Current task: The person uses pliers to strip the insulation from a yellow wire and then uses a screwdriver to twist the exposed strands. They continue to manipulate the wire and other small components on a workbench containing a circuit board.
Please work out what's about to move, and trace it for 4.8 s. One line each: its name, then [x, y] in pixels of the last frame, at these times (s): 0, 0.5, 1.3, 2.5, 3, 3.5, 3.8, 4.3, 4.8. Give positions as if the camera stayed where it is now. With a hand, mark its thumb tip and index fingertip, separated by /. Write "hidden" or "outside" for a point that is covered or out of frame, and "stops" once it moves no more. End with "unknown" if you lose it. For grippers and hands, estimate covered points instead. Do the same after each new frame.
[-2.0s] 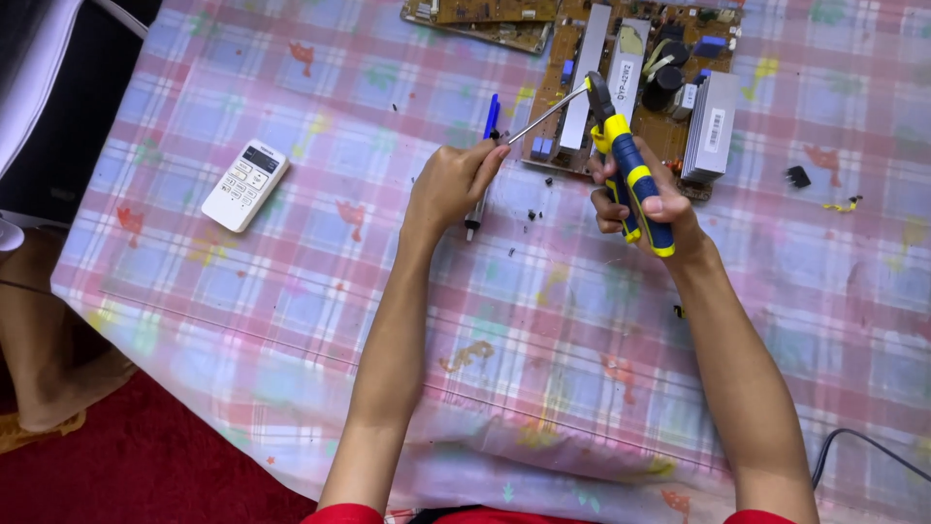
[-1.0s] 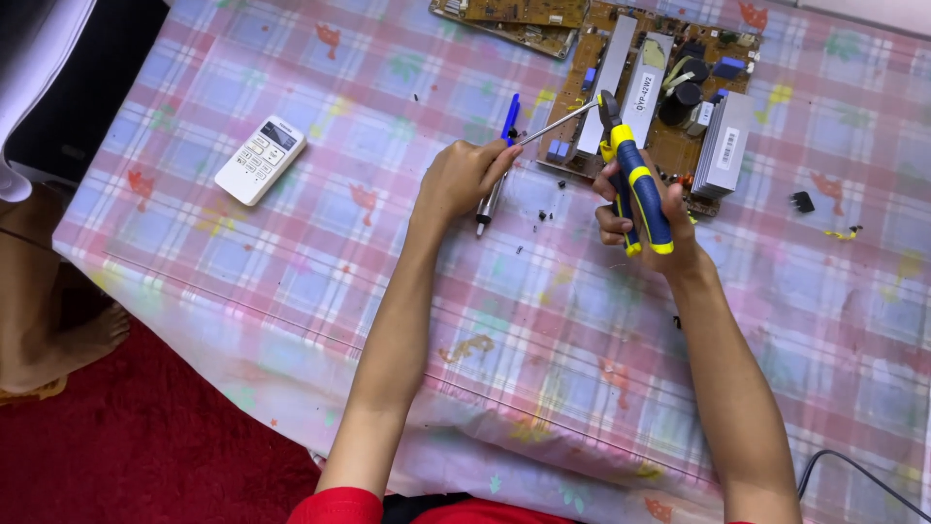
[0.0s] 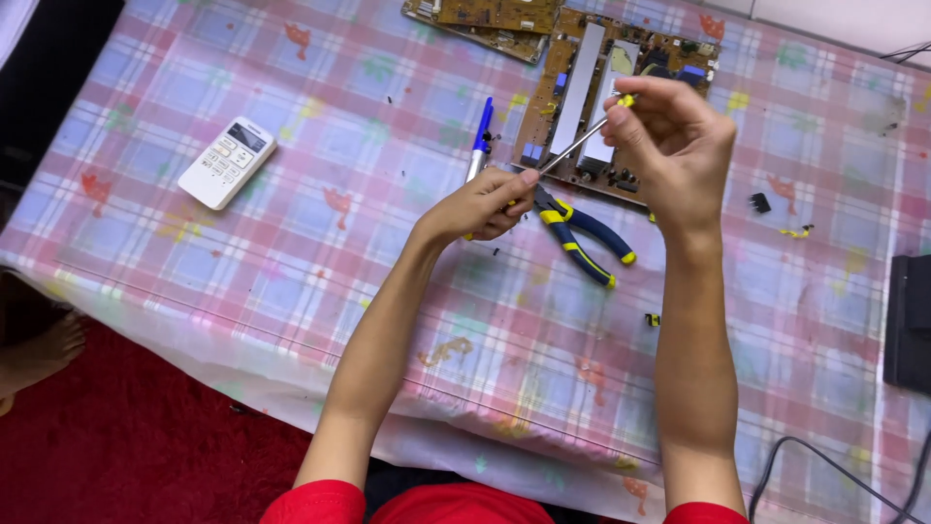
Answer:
yellow-handled screwdriver: [543, 170] [492, 167] hidden hidden hidden hidden hidden hidden hidden
small yellow wire-wound component: [627, 100] [674, 86] [671, 48] [625, 34] [636, 51] [617, 34] [609, 22] [619, 39] [585, 26]
left hand: [535, 174]/[503, 211] [505, 180]/[490, 172] [606, 74]/[623, 42] [605, 35]/[621, 7] [621, 42]/[628, 23] [609, 34]/[607, 19] [598, 24]/[598, 10] [602, 46]/[606, 35] [572, 31]/[574, 20]
right hand: [608, 112]/[624, 80] [650, 94]/[695, 83] [659, 56]/[704, 54] [629, 48]/[651, 31] [655, 52]/[667, 48] [639, 49]/[654, 39] [617, 26]/[631, 16] [640, 33]/[633, 35] [593, 28]/[593, 30]

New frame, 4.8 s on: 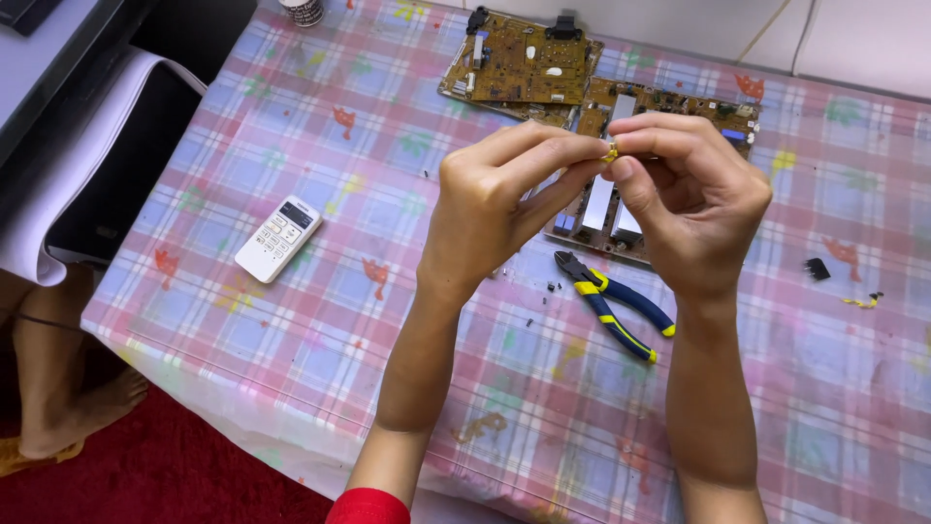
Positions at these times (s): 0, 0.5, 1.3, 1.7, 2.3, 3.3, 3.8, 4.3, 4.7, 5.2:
small yellow wire-wound component: [611, 153] [630, 163] [634, 142] [634, 153] [633, 169] [622, 159] [631, 166] [635, 154] [634, 153] [622, 144]
left hand: [598, 162]/[599, 154] [611, 173]/[623, 170] [618, 153]/[628, 137] [625, 158]/[634, 149] [629, 175]/[630, 163] [614, 160]/[622, 147] [621, 165]/[630, 157] [625, 157]/[636, 146] [627, 158]/[635, 149] [614, 146]/[624, 135]
right hand: [620, 153]/[621, 150] [643, 154]/[642, 168] [619, 152]/[650, 139] [630, 158]/[654, 153] [631, 167]/[652, 171] [634, 157]/[647, 152] [641, 155]/[655, 154] [657, 144]/[652, 144] [650, 148]/[648, 143] [632, 146]/[638, 136]

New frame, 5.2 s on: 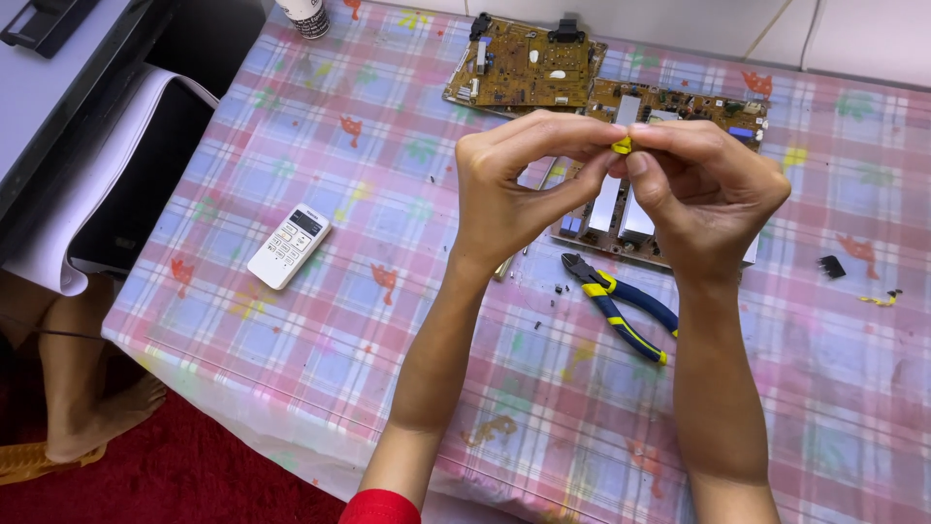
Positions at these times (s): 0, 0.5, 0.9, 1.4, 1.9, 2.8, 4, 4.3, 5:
small yellow wire-wound component: [621, 146] [643, 157] [648, 163] [631, 136] [642, 153] [648, 151] [645, 146] [640, 148] [641, 161]
left hand: [613, 148]/[622, 137] [633, 160]/[639, 149] [643, 162]/[648, 154] [622, 146]/[624, 123] [636, 157]/[638, 147] [635, 155]/[645, 149] [639, 165]/[642, 136] [635, 159]/[641, 139] [637, 175]/[642, 154]
right hand: [633, 147]/[638, 137] [664, 158]/[656, 149] [675, 163]/[662, 154] [642, 143]/[652, 139] [661, 150]/[658, 156] [674, 137]/[671, 148] [667, 145]/[669, 151] [661, 138]/[666, 147] [665, 154]/[659, 160]

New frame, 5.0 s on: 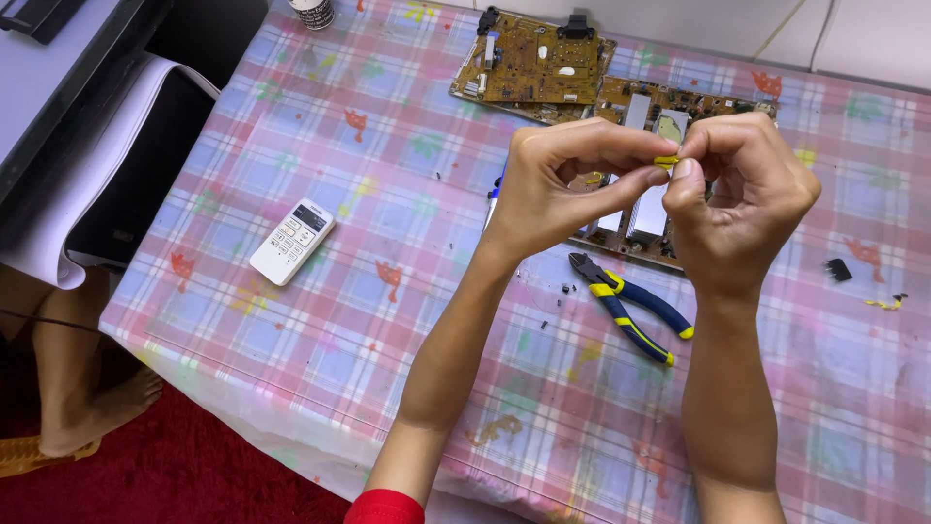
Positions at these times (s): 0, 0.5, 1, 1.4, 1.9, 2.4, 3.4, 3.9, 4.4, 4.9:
blue and yellow cutting pliers: [630, 303] [630, 303] [630, 303] [612, 300] [660, 285] [619, 230] [561, 272] [563, 269] [563, 270] [576, 271]
small yellow wire-wound component: [666, 162] [641, 121] [543, 184] [519, 220] [515, 223] [500, 212] [494, 210] [493, 210] [494, 214] [502, 225]
left hand: [663, 176]/[671, 154] [638, 152]/[640, 109] [543, 191]/[525, 174] [522, 226]/[515, 210] [516, 235]/[516, 216] [497, 224]/[498, 205] [494, 220]/[492, 203] [492, 220]/[490, 205] [497, 224]/[495, 208] [501, 229]/[504, 219]
right hand: [691, 154]/[683, 160] [696, 141]/[704, 146] [576, 220]/[572, 222] [589, 324]/[629, 309] [649, 288]/[641, 286] [663, 266]/[637, 246] [548, 309]/[554, 293] [551, 295]/[559, 279] [552, 298]/[560, 274] [575, 297]/[578, 243]

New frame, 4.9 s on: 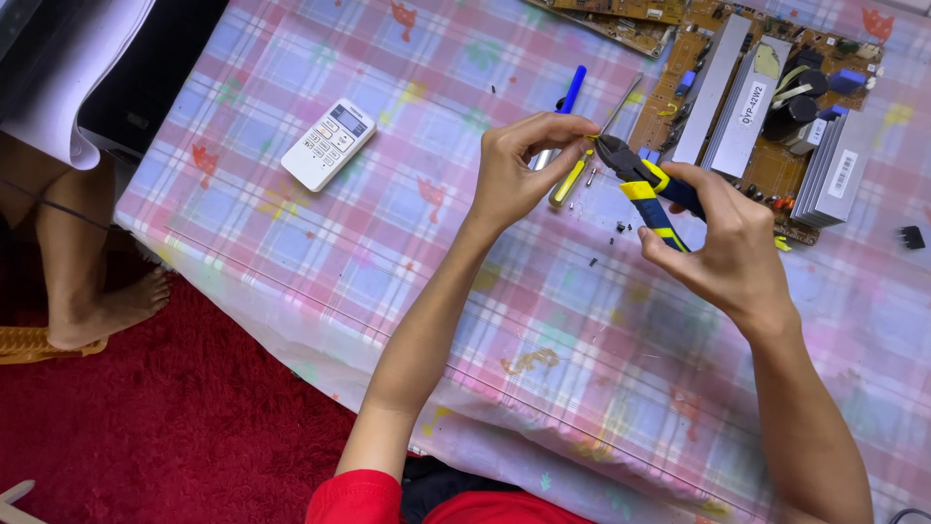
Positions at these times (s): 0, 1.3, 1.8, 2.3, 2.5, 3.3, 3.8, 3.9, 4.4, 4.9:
blue and yellow cutting pliers: [662, 199] [633, 236] [671, 205] [648, 225] [650, 223] stops
small yellow wire-wound component: [592, 137] [599, 160] [575, 130] [595, 138] [602, 141] [617, 154] [627, 182] [628, 183] [630, 188] [630, 178]
left hand: [589, 141]/[597, 129] [598, 161]/[602, 144] [581, 148]/[576, 122] [595, 152]/[595, 130] [602, 157]/[602, 130] [616, 162]/[619, 142] [623, 182]/[620, 180] [623, 183]/[618, 184] [618, 194]/[624, 179] [632, 194]/[631, 169]
right hand: [651, 230]/[669, 168] [620, 220]/[599, 243] [648, 223]/[674, 199] [638, 240]/[652, 223] [630, 238]/[650, 217] [632, 150]/[630, 152] [638, 164]/[639, 172] [642, 171]/[639, 175] [636, 177]/[640, 184] [644, 166]/[648, 172]

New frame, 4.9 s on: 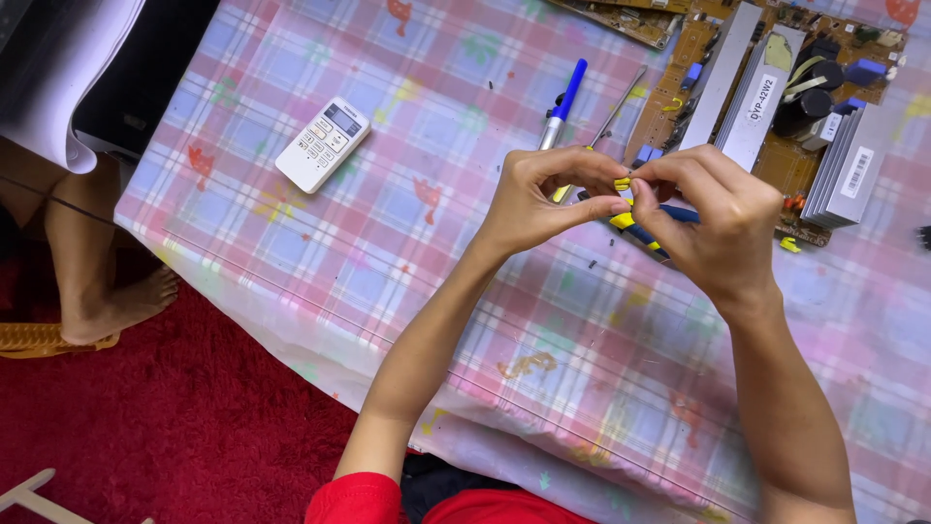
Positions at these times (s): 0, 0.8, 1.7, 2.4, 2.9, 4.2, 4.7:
small yellow wire-wound component: [623, 186] [619, 179] [625, 189] [625, 206] [624, 191] [621, 204] [621, 181]
left hand: [625, 203]/[623, 177] [616, 194]/[621, 171] [626, 195]/[621, 177] [618, 212]/[624, 192] [620, 195]/[624, 174] [614, 203]/[615, 201] [612, 182]/[614, 179]
right hand: [638, 173]/[642, 179] [666, 150]/[671, 163] [638, 173]/[641, 182] [644, 194]/[639, 197] [632, 180]/[639, 184] [637, 196]/[633, 200] [631, 183]/[634, 184]

